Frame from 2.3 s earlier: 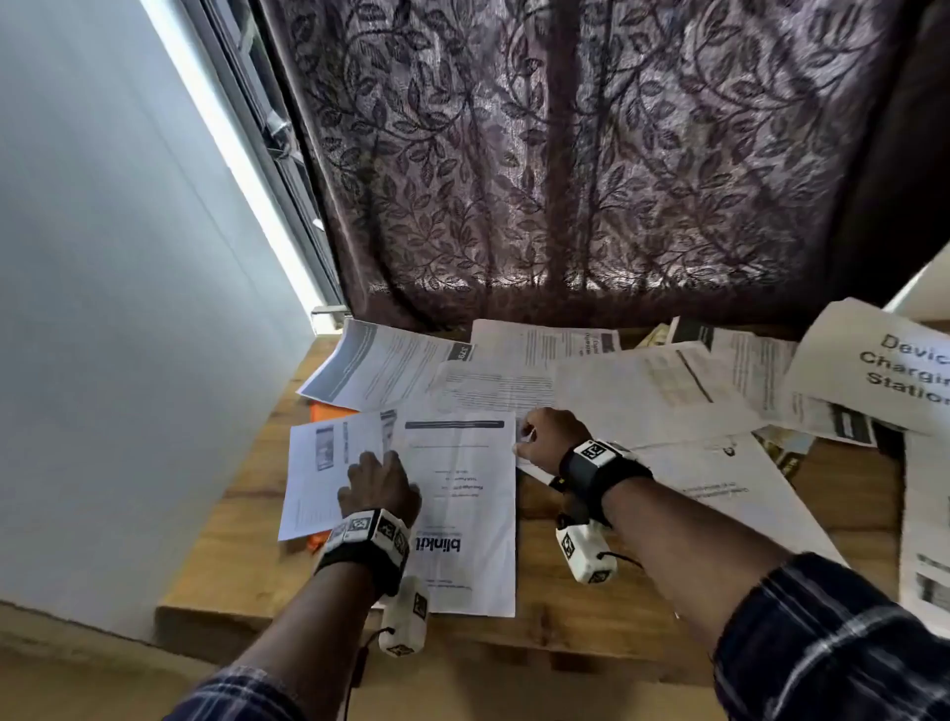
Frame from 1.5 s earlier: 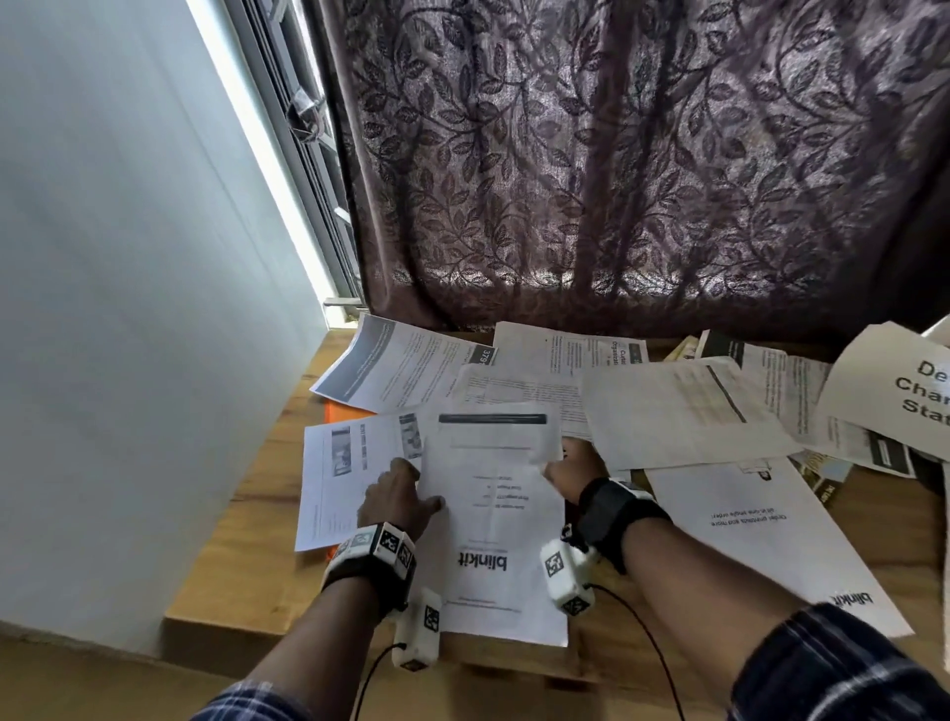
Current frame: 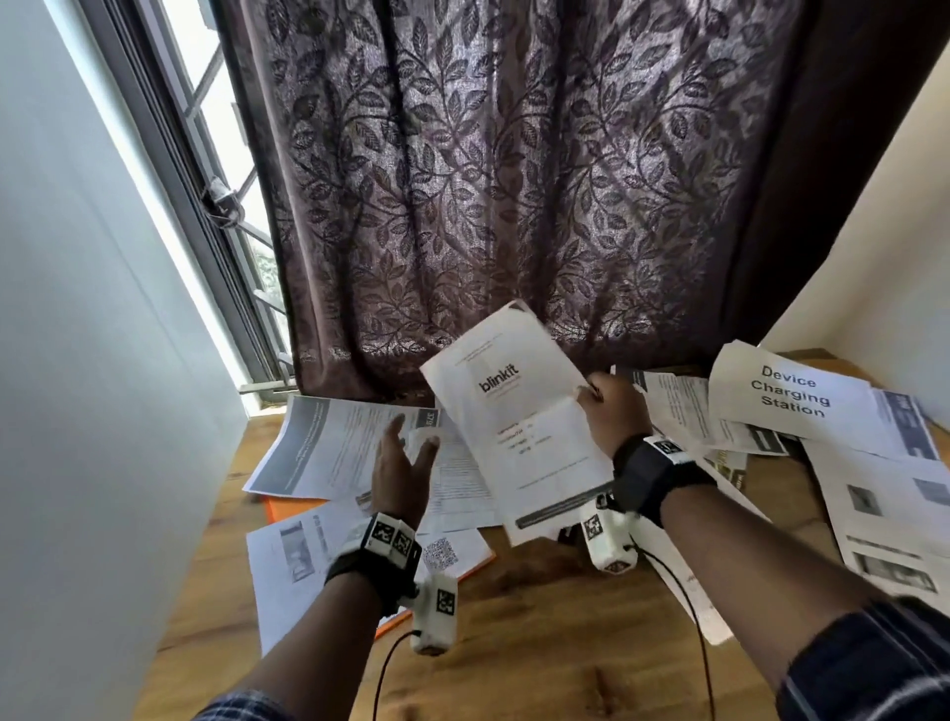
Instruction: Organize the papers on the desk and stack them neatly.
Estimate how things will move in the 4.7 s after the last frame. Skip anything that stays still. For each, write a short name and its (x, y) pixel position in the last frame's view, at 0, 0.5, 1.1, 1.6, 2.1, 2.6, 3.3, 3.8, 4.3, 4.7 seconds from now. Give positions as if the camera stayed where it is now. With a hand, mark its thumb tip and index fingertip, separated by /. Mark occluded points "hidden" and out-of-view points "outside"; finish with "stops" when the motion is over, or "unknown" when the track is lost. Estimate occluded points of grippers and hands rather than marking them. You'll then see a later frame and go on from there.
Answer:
blinkit cover sheet with dark stripe: (520, 422) (538, 488) (483, 531) (492, 528) (495, 517) (498, 563) (487, 609) hidden hidden hidden
white sheet with faint yellow table: (639, 430) (639, 430) (639, 430) (629, 425) (623, 424) (521, 458) (513, 495) (500, 500) (495, 493) (500, 416)
left hand: (435, 439)/(403, 417) (490, 475)/(474, 458) (434, 518)/(407, 499) (437, 519)/(421, 474) (441, 508)/(448, 493) (425, 461)/(450, 496) (471, 505)/(419, 470) (447, 514)/(439, 480) (438, 489)/(438, 472) (450, 434)/(447, 408)
right hand: (579, 392)/(589, 408) (591, 471)/(588, 476) (597, 464)/(592, 464) (551, 487)/(572, 438) (570, 453)/(574, 446) (546, 514)/(515, 513) (567, 483)/(567, 484) (552, 469)/(552, 458) (544, 463)/(549, 449) (540, 406)/(538, 395)

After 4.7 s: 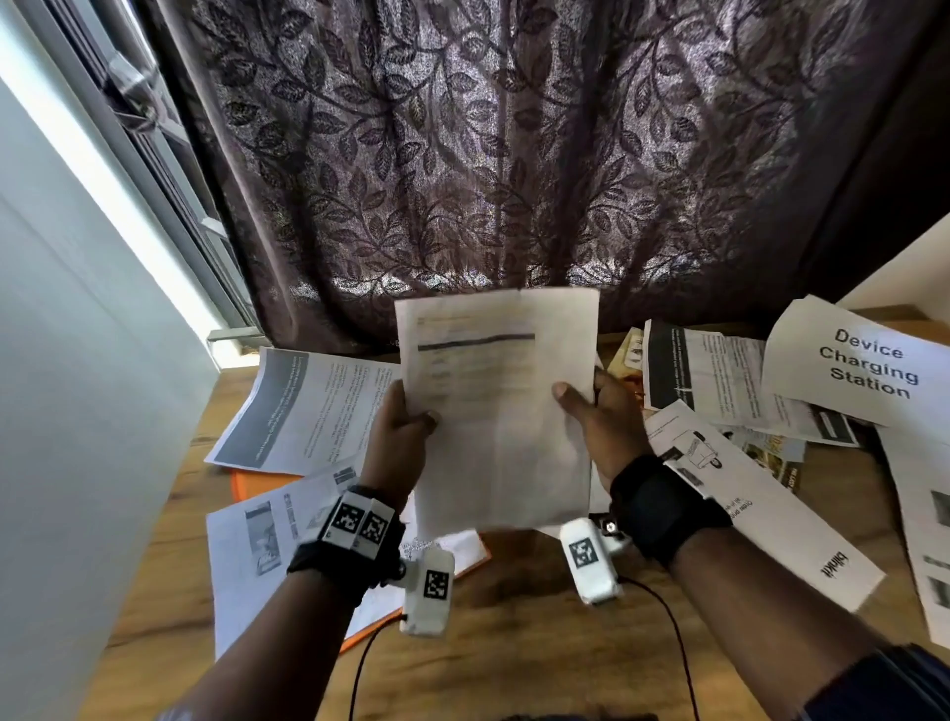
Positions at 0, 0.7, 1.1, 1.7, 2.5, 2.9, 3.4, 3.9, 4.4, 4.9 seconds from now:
white sheet with faint yellow table: (500, 412) (518, 380) (556, 413) (667, 494) (662, 493) (646, 466) (648, 450) hidden hidden hidden
sheet with dense text: (571, 455) (571, 455) (571, 455) (522, 454) (512, 450) (485, 409) (539, 441) (565, 394) (569, 392) (574, 406)
left hand: (438, 421)/(435, 388) (450, 410)/(457, 386) (469, 435)/(476, 423) (522, 435)/(509, 378) (501, 407)/(494, 396) (458, 365)/(447, 359) (492, 388)/(483, 392) (502, 368)/(495, 364) (499, 380)/(505, 358) (443, 424)/(445, 417)
right hand: (555, 387)/(553, 373) (560, 410)/(559, 396) (609, 425)/(603, 414) (717, 525)/(721, 505) (714, 525)/(715, 504) (698, 492)/(694, 479) (646, 455)/(635, 439) (621, 415)/(617, 396) (619, 404)/(618, 384) (625, 419)/(618, 406)

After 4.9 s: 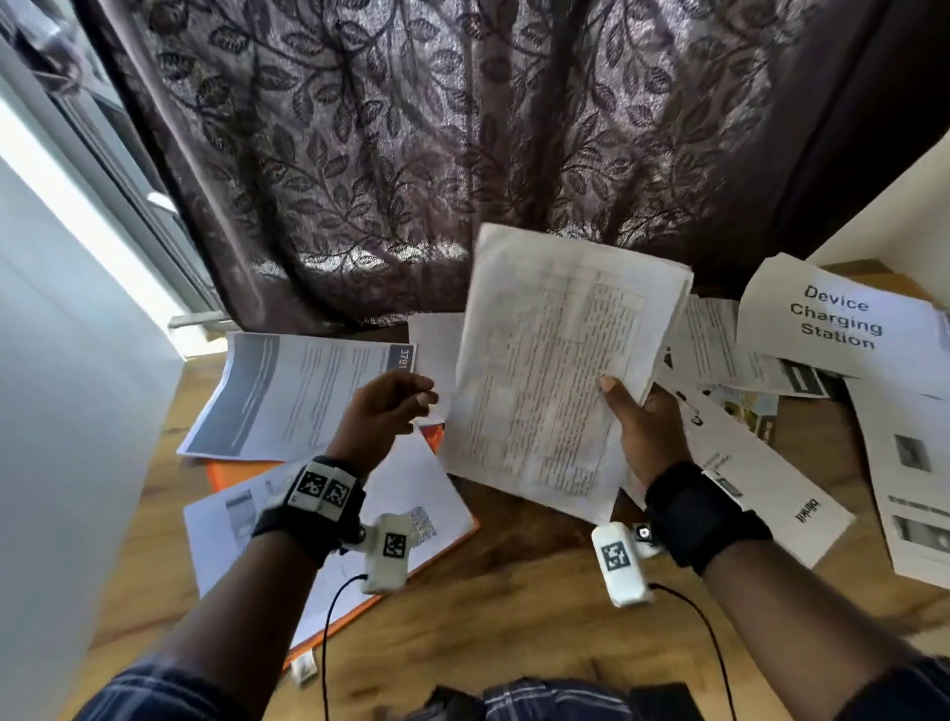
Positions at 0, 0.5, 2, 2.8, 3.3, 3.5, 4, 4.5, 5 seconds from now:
sheet with dense text: (557, 372) (544, 447) (514, 415) (528, 414) (529, 383) (531, 384) hidden hidden hidden
sheet with two photos and QR code: (341, 520) (327, 525) (349, 475) (352, 469) (369, 453) (391, 450) (513, 423) (630, 364) (634, 366)
left hand: (425, 398)/(427, 391) (360, 497)/(314, 434) (348, 487)/(248, 519) (278, 512)/(275, 484) (290, 480)/(287, 450) (307, 472)/(309, 442) (397, 453)/(398, 429) (481, 416)/(472, 377) (516, 428)/(510, 398)
right hand: (608, 382)/(601, 370) (592, 445)/(586, 438) (553, 408)/(545, 400) (566, 392)/(558, 385) (569, 357)/(562, 356) (561, 360)/(554, 356) (530, 376)/(509, 370) (593, 386)/(591, 361) (610, 410)/(601, 395)

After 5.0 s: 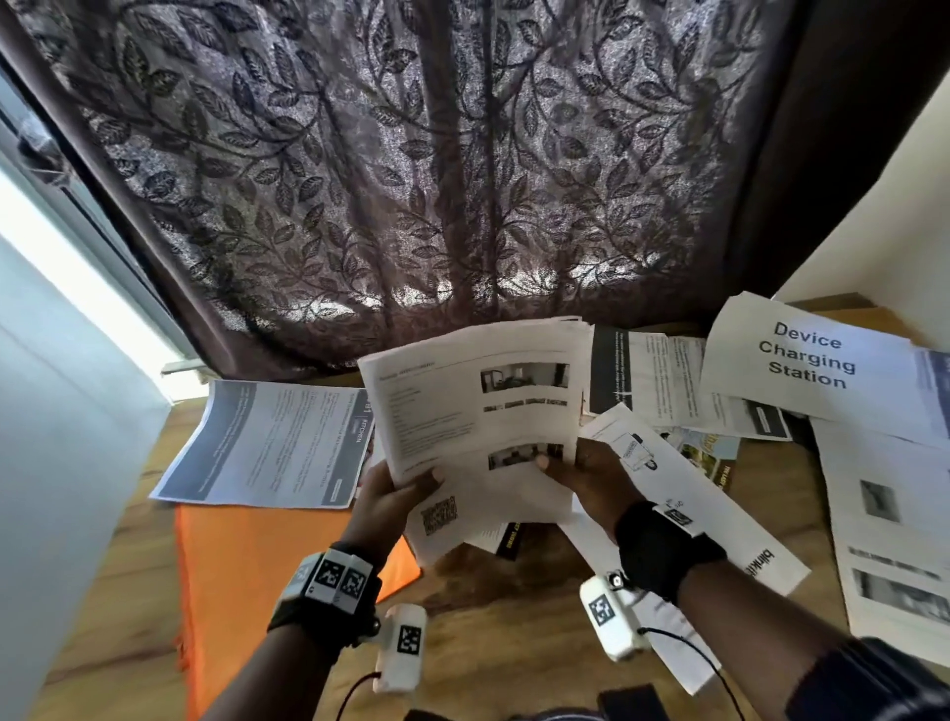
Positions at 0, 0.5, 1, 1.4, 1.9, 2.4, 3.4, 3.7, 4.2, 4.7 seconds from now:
sheet with two photos and QR code: (478, 431) (435, 425) (394, 436) (437, 481) (490, 555) (532, 536) (492, 528) (436, 477) hidden hidden
blinkit sheet with shopping bag drawing: (675, 520) (675, 520) (641, 557) (665, 617) (696, 634) (696, 632) (672, 512) (545, 547) (541, 527) (558, 450)
left hand: (442, 477)/(439, 447) (396, 453)/(399, 441) (371, 474)/(371, 462) (403, 519)/(405, 503) (448, 586)/(451, 565) (478, 555)/(483, 536) (460, 535)/(468, 521) (450, 525)/(465, 513) (487, 519)/(494, 499) (513, 476)/(505, 452)
right hand: (540, 458)/(529, 443) (580, 452)/(573, 436) (586, 605)/(591, 578) (660, 594)/(668, 588) (712, 635)/(693, 559) (746, 656)/(836, 634) (765, 533)/(752, 510) (621, 532)/(609, 517) (620, 496)/(608, 478) (619, 448)/(621, 414)

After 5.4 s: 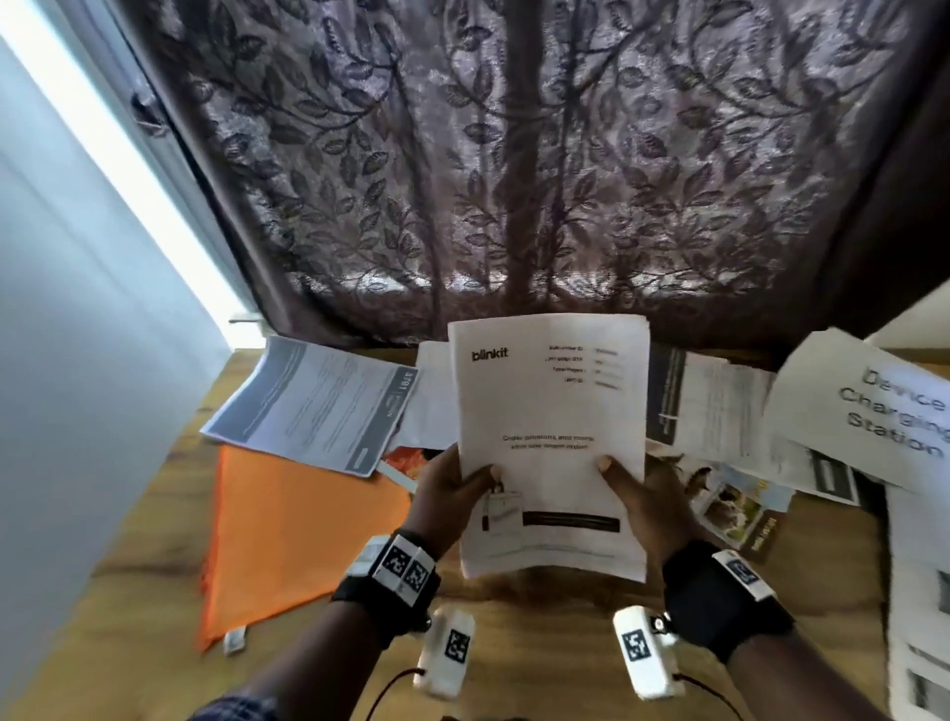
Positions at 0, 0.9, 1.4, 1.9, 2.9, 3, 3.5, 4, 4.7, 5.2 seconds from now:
blinkit sheet with shopping bag drawing: (549, 446) (489, 501) (487, 505) (492, 505) (499, 499) (505, 500) (503, 546) hidden hidden hidden
3791 Kitchen sheet with dark bands: (315, 406) (313, 403) (318, 425) (385, 466) (393, 471) (407, 473) (434, 487) (468, 438) (494, 450) (598, 495)
left hand: (499, 466)/(494, 453) (373, 487)/(362, 468) (377, 473)/(378, 467) (396, 449)/(393, 417) (359, 412)/(357, 410) (361, 417)/(361, 421) (381, 440)/(392, 443) (378, 426)/(392, 394) (417, 475)/(427, 465) (491, 482)/(495, 475)
right hand: (599, 459)/(598, 450) (524, 508)/(526, 502) (526, 514)/(525, 513) (526, 514)/(529, 507) (525, 513)/(525, 506) (518, 510)/(518, 503) (483, 461)/(487, 466) (494, 456)/(501, 435) (512, 486)/(507, 476) (638, 519)/(638, 510)

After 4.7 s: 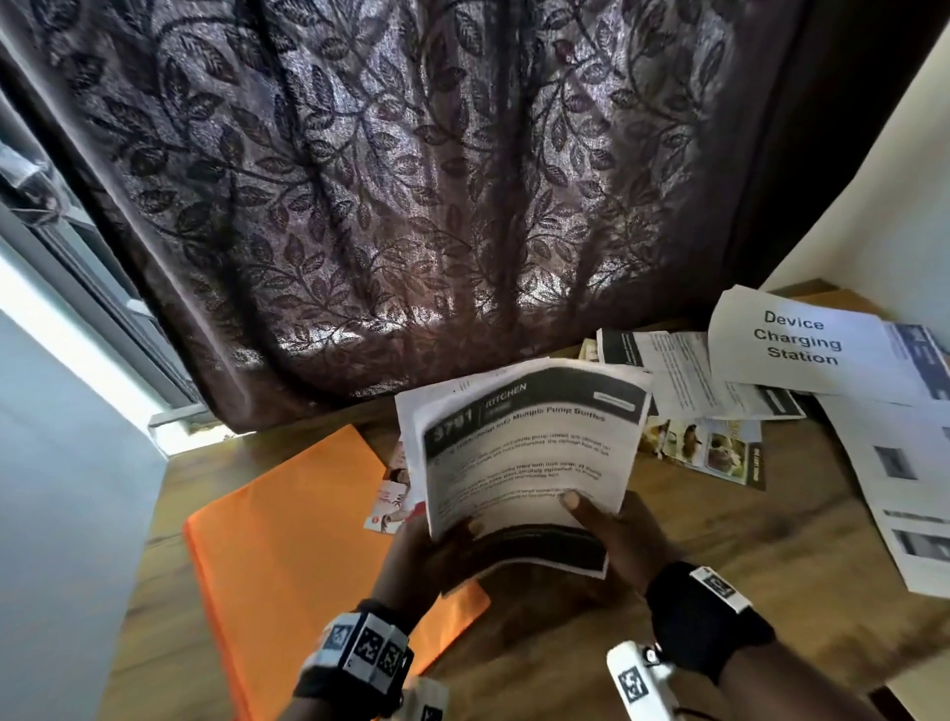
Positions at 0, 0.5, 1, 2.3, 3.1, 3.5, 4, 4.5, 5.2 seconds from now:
3791 Kitchen sheet with dark bands: (531, 468) (631, 478) (697, 470) (688, 477) (712, 488) (711, 488) (740, 480) (736, 370) hidden
Curtain Tie-back Organization sheet: (416, 416) (416, 416) (516, 418) (519, 428) (650, 445) (613, 470) (620, 494) (690, 470) (728, 388)
left hand: (479, 518)/(482, 505) (535, 501)/(538, 493) (549, 464)/(531, 422) (606, 441)/(579, 422) (699, 404)/(664, 428) (605, 431)/(564, 382) (570, 420)/(564, 430) (577, 434)/(587, 442) (643, 395)/(636, 381)
right hand: (567, 496)/(560, 488) (676, 486)/(670, 479) (743, 485)/(738, 481) (736, 482)/(725, 475) (732, 483)/(725, 480) (741, 488)/(728, 481) (751, 479)/(731, 474) (748, 445)/(725, 440) (737, 422)/(735, 400)

